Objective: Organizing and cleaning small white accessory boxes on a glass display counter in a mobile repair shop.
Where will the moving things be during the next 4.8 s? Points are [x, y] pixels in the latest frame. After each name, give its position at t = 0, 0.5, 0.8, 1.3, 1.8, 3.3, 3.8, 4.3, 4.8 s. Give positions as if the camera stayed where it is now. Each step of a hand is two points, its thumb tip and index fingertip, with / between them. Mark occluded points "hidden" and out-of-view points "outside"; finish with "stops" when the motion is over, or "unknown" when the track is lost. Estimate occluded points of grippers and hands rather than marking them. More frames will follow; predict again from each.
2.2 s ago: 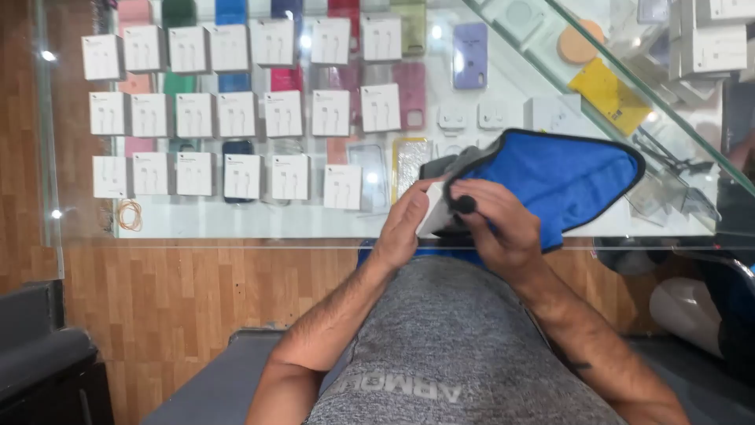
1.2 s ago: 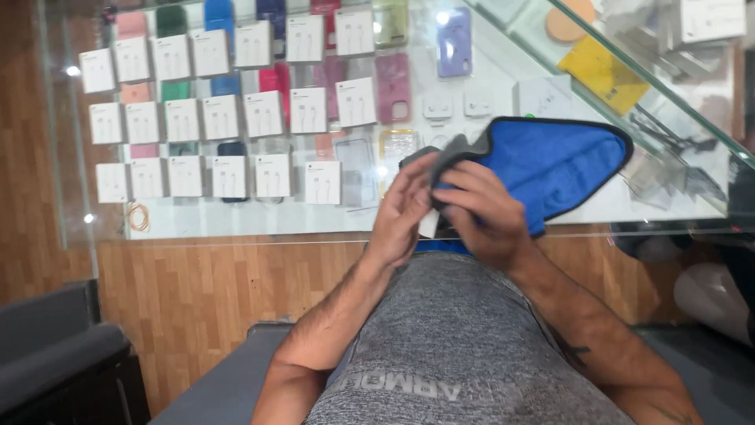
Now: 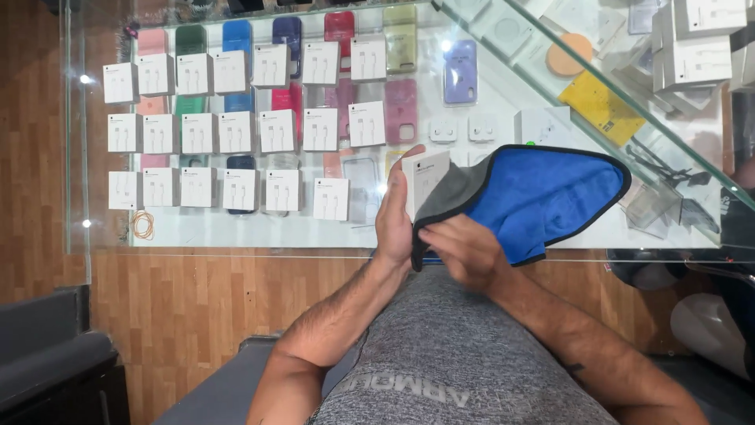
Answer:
blue and gray cleaning cloth: [537, 198] [554, 192] [556, 189] [538, 191] [517, 187] [585, 171] stops
small white cable box: [426, 183] [443, 208] [447, 208] [431, 176] [392, 176] [375, 195] stops
small white cable box: [702, 59] [702, 59] [702, 59] [702, 59] [702, 59] [702, 59] [714, 56] [673, 81] [486, 163]
left hand: [393, 175]/[416, 149] [411, 196]/[446, 169] [417, 196]/[450, 171] [416, 199]/[395, 144] [360, 180]/[360, 149] [350, 202]/[342, 190] [343, 196]/[334, 188] [414, 180]/[414, 169] [488, 201]/[465, 151]
right hand: [428, 242]/[420, 237] [471, 186]/[465, 175] [482, 184]/[473, 173] [476, 198]/[470, 196] [479, 212]/[476, 212] [574, 182]/[571, 168] [678, 78]/[719, 68] [663, 99]/[689, 95] [508, 206]/[512, 171]

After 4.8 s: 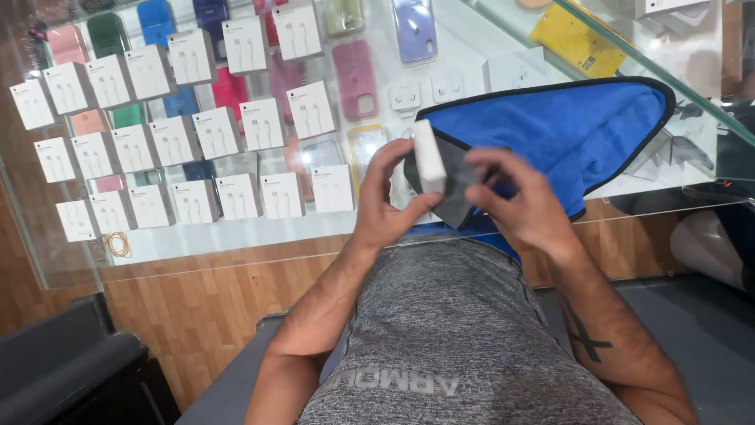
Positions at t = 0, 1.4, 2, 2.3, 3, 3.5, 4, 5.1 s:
blue and gray cleaning cloth: [543, 144] [529, 165] [523, 168] [529, 169] [554, 162] [557, 159] [532, 170] [541, 158]
small white cable box: [428, 156] [413, 214] [415, 218] [414, 167] [425, 193] [449, 191] [430, 178] [369, 33]
left hand: [439, 195]/[406, 142] [400, 209]/[428, 183] [404, 190]/[419, 153] [392, 179]/[403, 140] [405, 200]/[432, 169] [451, 233]/[434, 153] [433, 215]/[408, 134] [375, 54]/[332, 26]
right hand: [463, 195]/[467, 151] [448, 189]/[445, 181] [418, 203]/[421, 192] [410, 237]/[406, 228] [456, 181]/[459, 165] [473, 165]/[470, 159] [470, 189]/[454, 173] [471, 187]/[474, 167]

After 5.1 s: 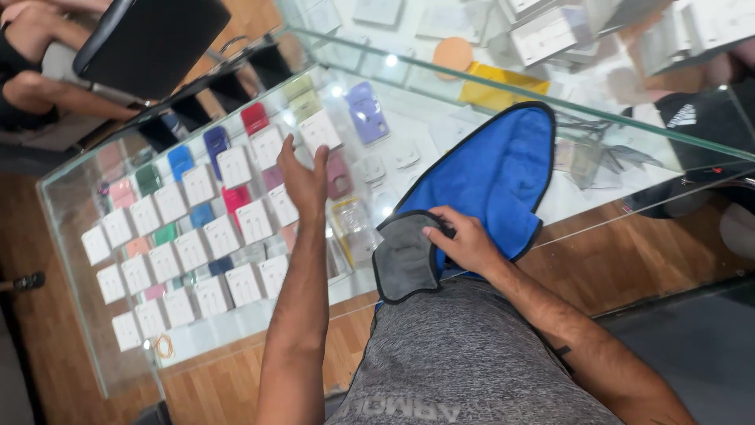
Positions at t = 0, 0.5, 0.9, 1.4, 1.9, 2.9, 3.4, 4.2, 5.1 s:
blue and gray cleaning cloth: [472, 195] [485, 195] [486, 195] [499, 194] [497, 192] [505, 218] [492, 223] [496, 225] [499, 208]
small white cable box: hidden outside outside outside [428, 125] [376, 243] [380, 249] [388, 260] [400, 253]
left hand: [326, 147]/[289, 136] [387, 106]/[375, 80] [513, 24]/outside [541, 16]/outside [421, 142]/[390, 90] [365, 219]/[392, 198] [364, 244]/[383, 214] [378, 255]/[395, 220] [418, 295]/[392, 226]
right hand: [426, 232]/[426, 214] [442, 225]/[434, 211] [444, 234]/[440, 219] [453, 235]/[441, 219] [465, 210]/[457, 202] [395, 272]/[395, 248] [379, 283]/[374, 263] [411, 253]/[421, 228] [434, 245]/[426, 226]

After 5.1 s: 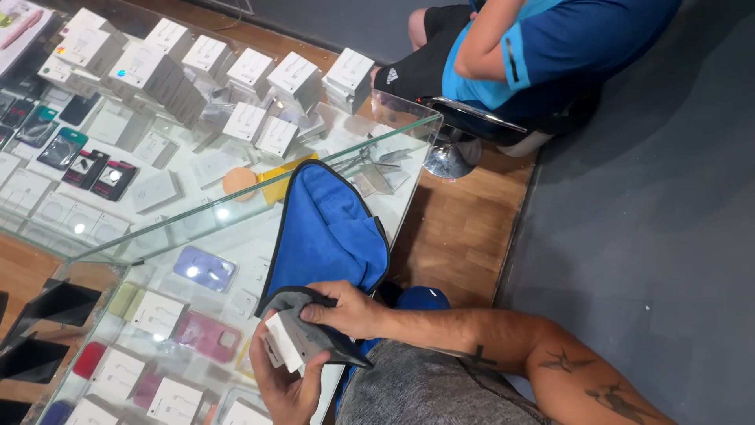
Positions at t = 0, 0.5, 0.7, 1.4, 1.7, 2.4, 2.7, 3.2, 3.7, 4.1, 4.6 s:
small white cable box: [284, 341] [280, 321] [265, 319] [267, 311] [262, 331] [221, 335] hidden hidden hidden hidden hidden
small white cable box: [244, 122] [244, 122] [244, 122] [244, 122] [244, 122] [244, 122] [244, 122] [244, 122] [245, 121] [217, 170] [216, 299]
left hand: [325, 358]/[261, 328] [314, 322]/[256, 333] [298, 321]/[229, 328] [268, 330]/[232, 334] [289, 322]/[242, 333] [240, 325]/[191, 342] [213, 295]/[160, 305] [260, 146]/[223, 128] [261, 135]/[218, 116] [217, 181]/[157, 158] [185, 322]/[192, 287]
right hand: [304, 311]/[294, 304] [303, 304]/[299, 298] [306, 305]/[302, 301] [300, 308]/[296, 286] [312, 329]/[298, 320] [316, 299]/[297, 288] [311, 301]/[292, 290] [316, 299]/[300, 295] [317, 309]/[300, 295] [316, 309]/[300, 291] [315, 247]/[306, 245]

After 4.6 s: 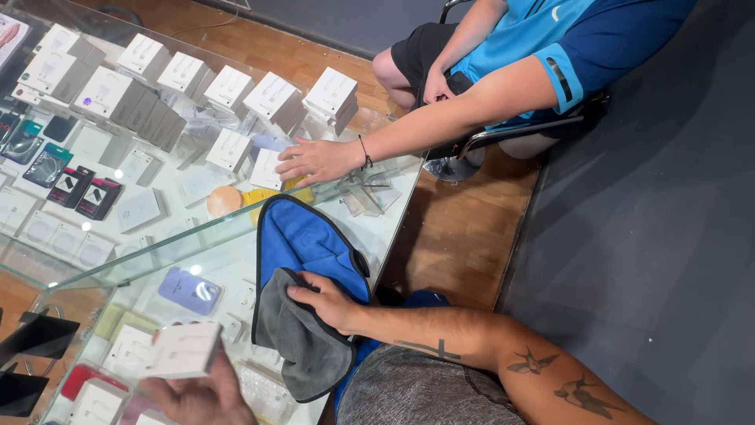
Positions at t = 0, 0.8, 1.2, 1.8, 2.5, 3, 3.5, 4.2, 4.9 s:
blue and gray cleaning cloth: [307, 289] [309, 287] [306, 289] [280, 301] [235, 346] [258, 324] [283, 303] [293, 294] [298, 294]
small white cable box: [183, 351] [222, 359] [218, 362] [194, 397] outside outside [160, 385] [162, 297] [149, 299]
left hand: [143, 385]/[158, 338] [202, 388]/[211, 339] [204, 411]/[213, 345] [229, 402]/[207, 368] outside/[159, 414] outside/[152, 415] [176, 384]/[147, 382] [167, 296]/[137, 295] [231, 202]/[208, 187]
right hand: [290, 289]/[283, 284] [268, 393]/[236, 370] [252, 386]/[227, 350] [238, 357]/[228, 342] [180, 405]/[177, 393] [210, 366]/[226, 348] [258, 333]/[273, 310] [277, 346]/[274, 339] [284, 354]/[277, 343]

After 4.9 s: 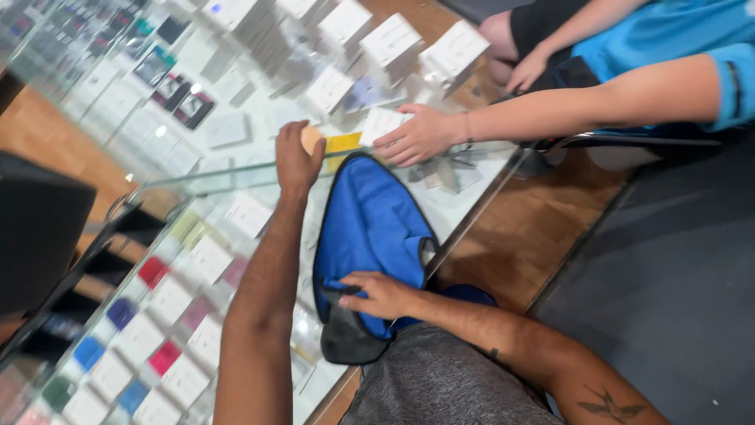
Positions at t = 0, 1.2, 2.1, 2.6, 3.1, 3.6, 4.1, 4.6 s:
blue and gray cleaning cloth: [368, 248] [369, 243] [360, 253] [354, 264] stops
small white cable box: [329, 90] [271, 190] [299, 325] [306, 353] [306, 356] [309, 354] [310, 356] [303, 359]
left hand: [323, 141]/[306, 121] [274, 202]/[213, 178] [290, 325]/[286, 305] [298, 323]/[296, 301] [293, 320]/[300, 302] [294, 326]/[302, 302] [297, 324]/[305, 306] [291, 326]/[295, 305]
right hand: [345, 299]/[339, 287] [371, 242]/[351, 251] [319, 309]/[305, 291] [301, 353]/[289, 334] [298, 349]/[288, 336] [308, 337]/[299, 328] [304, 342]/[297, 328] [298, 344]/[291, 331]

